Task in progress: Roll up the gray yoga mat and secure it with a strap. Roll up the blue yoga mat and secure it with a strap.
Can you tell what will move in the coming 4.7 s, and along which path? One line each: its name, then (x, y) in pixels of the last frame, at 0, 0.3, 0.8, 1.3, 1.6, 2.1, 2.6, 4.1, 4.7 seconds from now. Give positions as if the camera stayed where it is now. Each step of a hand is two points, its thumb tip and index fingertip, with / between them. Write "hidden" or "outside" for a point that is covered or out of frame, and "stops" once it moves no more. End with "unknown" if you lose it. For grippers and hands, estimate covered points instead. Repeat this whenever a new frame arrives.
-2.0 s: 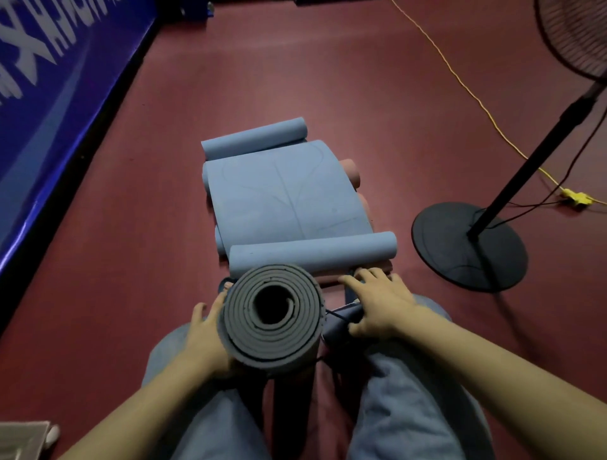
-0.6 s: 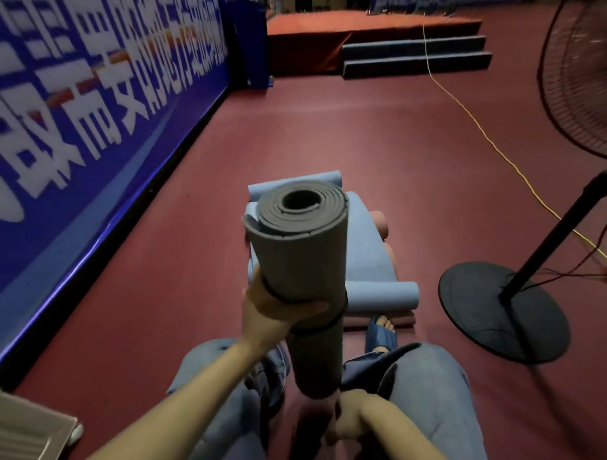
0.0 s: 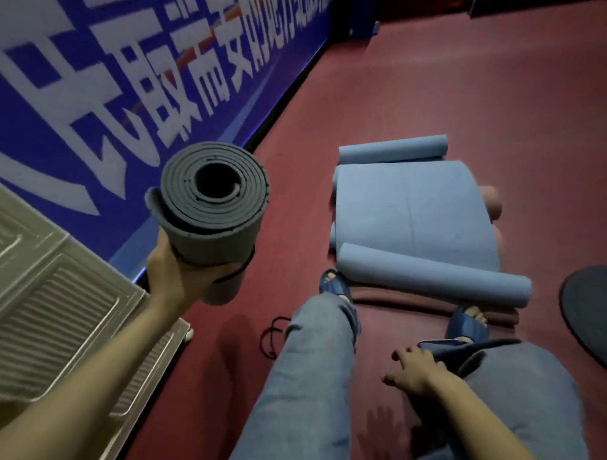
rolled gray yoga mat: (214, 232) (150, 366) (196, 401) stops
blue yoga mat: (413, 213) (413, 213) (413, 213) (413, 213) (413, 213) (411, 215) (419, 207) outside outside
black elastic strap: (239, 269) (168, 386) (180, 435) stops
left hand: (237, 267)/(190, 225) (178, 353)/(137, 305) (234, 319)/(217, 303) (389, 315)/(381, 303) (388, 288)/(383, 279) (400, 291)/(393, 271) (372, 269)/(378, 268) outside outside
right hand: (381, 374)/(394, 352) (361, 367)/(375, 340) (370, 355)/(382, 332) (422, 307)/(436, 301) (423, 281)/(439, 280) (417, 264)/(433, 269) (446, 287)/(449, 253) outside outside

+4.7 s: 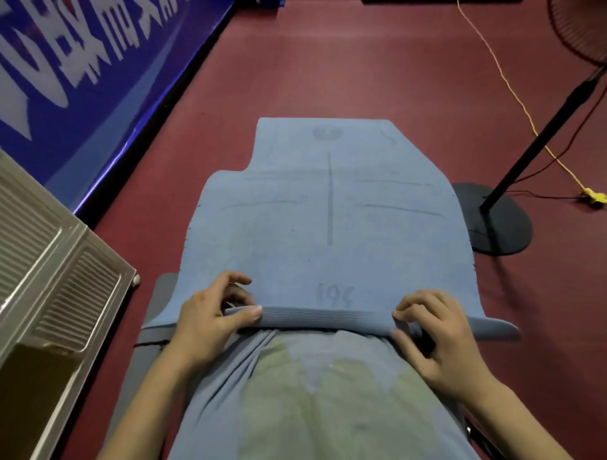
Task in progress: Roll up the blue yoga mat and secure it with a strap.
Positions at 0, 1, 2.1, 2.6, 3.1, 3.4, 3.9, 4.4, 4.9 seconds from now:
left hand: (259, 310)/(252, 290) (262, 317)/(258, 308) (269, 304)/(253, 311) (278, 309)/(264, 316) (274, 296)/(268, 304) (275, 304)/(265, 321) (282, 297)/(257, 299) (285, 329)/(261, 311) (278, 278)/(263, 294)
right hand: (392, 328)/(400, 323) (393, 315)/(389, 316) (385, 327)/(402, 329) (382, 316)/(401, 322) (390, 304)/(394, 305) (399, 312)/(402, 322) (390, 313)/(400, 319) (379, 334)/(400, 324) (391, 291)/(398, 306)

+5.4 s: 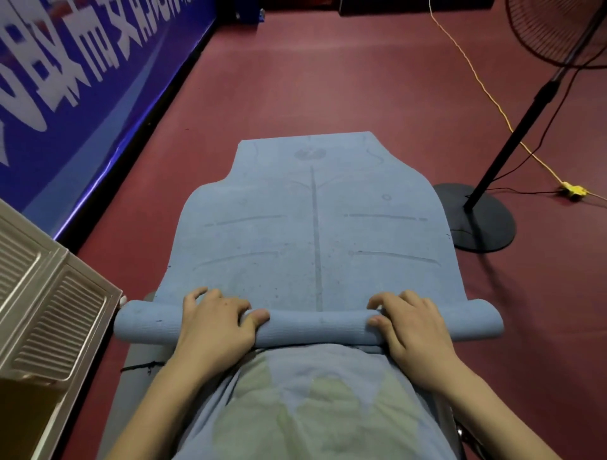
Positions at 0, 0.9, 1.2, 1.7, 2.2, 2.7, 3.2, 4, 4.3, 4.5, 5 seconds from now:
left hand: (263, 306)/(241, 330) (276, 336)/(255, 319) (269, 308)/(259, 307) (274, 309)/(242, 314) (276, 315)/(265, 301) (278, 315)/(265, 323) (273, 306)/(265, 298) (281, 309)/(271, 305) (282, 305)/(273, 305) (284, 308)/(273, 314) (292, 337)/(265, 305)
right hand: (375, 310)/(375, 313) (358, 335)/(372, 315) (365, 305)/(364, 298) (367, 303)/(375, 311) (370, 318)/(375, 316) (357, 346)/(375, 320) (362, 298)/(367, 295) (378, 324)/(384, 304) (365, 335)/(382, 316) (366, 338)/(380, 319) (370, 310)/(379, 304)

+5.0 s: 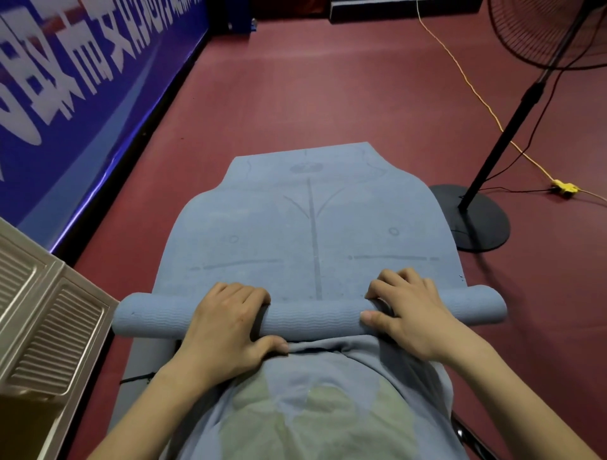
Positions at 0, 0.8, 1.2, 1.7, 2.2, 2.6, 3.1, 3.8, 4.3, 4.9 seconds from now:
blue yoga mat: (315, 248) (318, 264) (318, 259) (316, 256) (315, 251) (315, 246) (314, 245) (313, 238) (313, 257) (312, 253)
left hand: (289, 343)/(261, 312) (289, 337)/(254, 332) (286, 318)/(269, 312) (298, 355)/(276, 306) (293, 307)/(271, 296) (291, 291)/(268, 299) (276, 326)/(266, 293) (280, 313)/(271, 272) (270, 350)/(264, 308) (280, 343)/(279, 292)
right hand: (365, 313)/(374, 307) (371, 343)/(379, 318) (366, 323)/(374, 317) (364, 312)/(375, 307) (359, 303)/(364, 282) (355, 297)/(365, 291) (357, 287)/(362, 279) (349, 254)/(371, 273) (357, 305)/(365, 297) (347, 314)/(352, 285)

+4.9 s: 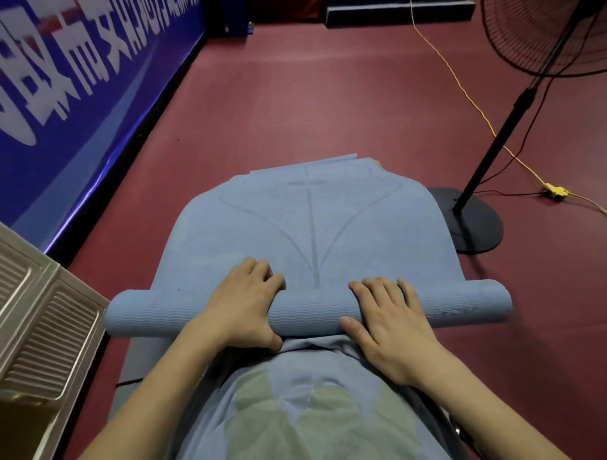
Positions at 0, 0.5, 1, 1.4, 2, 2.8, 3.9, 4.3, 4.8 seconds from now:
blue yoga mat: (313, 254) (314, 248) (313, 244) (313, 244) (311, 234) (317, 259) (316, 245) (314, 240) (314, 235)
left hand: (281, 343)/(279, 293) (280, 326)/(274, 287) (277, 323)/(272, 270) (278, 314)/(273, 266) (283, 295)/(281, 256) (283, 351)/(279, 305) (295, 318)/(282, 282) (303, 318)/(284, 260) (288, 290)/(278, 257)
right hand: (347, 314)/(352, 286) (338, 285)/(346, 274) (336, 271)/(344, 274) (335, 267)/(346, 268) (323, 299)/(332, 250) (350, 337)/(347, 301) (349, 310)/(343, 276) (343, 303)/(342, 264) (335, 297)/(334, 253)

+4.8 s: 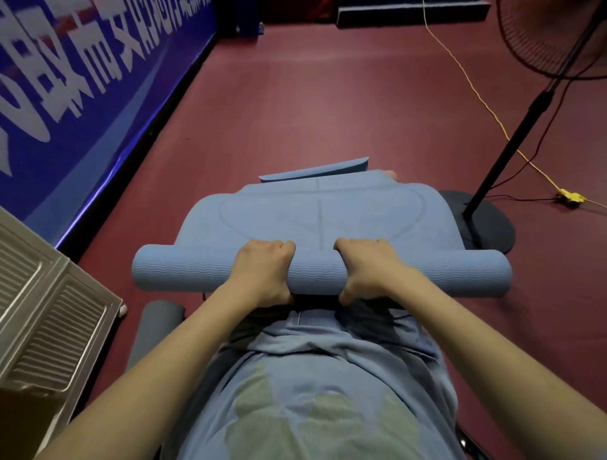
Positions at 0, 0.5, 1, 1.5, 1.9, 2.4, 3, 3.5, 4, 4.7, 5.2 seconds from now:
blue yoga mat: (321, 237) (318, 232) (316, 224) (319, 229) (322, 233) (333, 270) (333, 263) (335, 254) (332, 252) (331, 268) (326, 258)
left hand: (293, 293)/(284, 258) (298, 285)/(294, 248) (308, 283)/(299, 234) (262, 290)/(258, 236) (256, 288)/(253, 246) (259, 362)/(249, 312) (264, 351)/(269, 290) (267, 322)/(268, 281) (280, 342)/(269, 273) (265, 348)/(257, 305) (280, 335)/(277, 276)
right hand: (341, 301)/(340, 256) (351, 272)/(341, 245) (339, 274)/(334, 236) (362, 289)/(345, 232) (425, 291)/(411, 241) (460, 360)/(435, 305) (399, 332)/(415, 286) (398, 304)/(401, 273) (395, 294)/(395, 269) (405, 306)/(403, 288) (391, 290)/(397, 273)

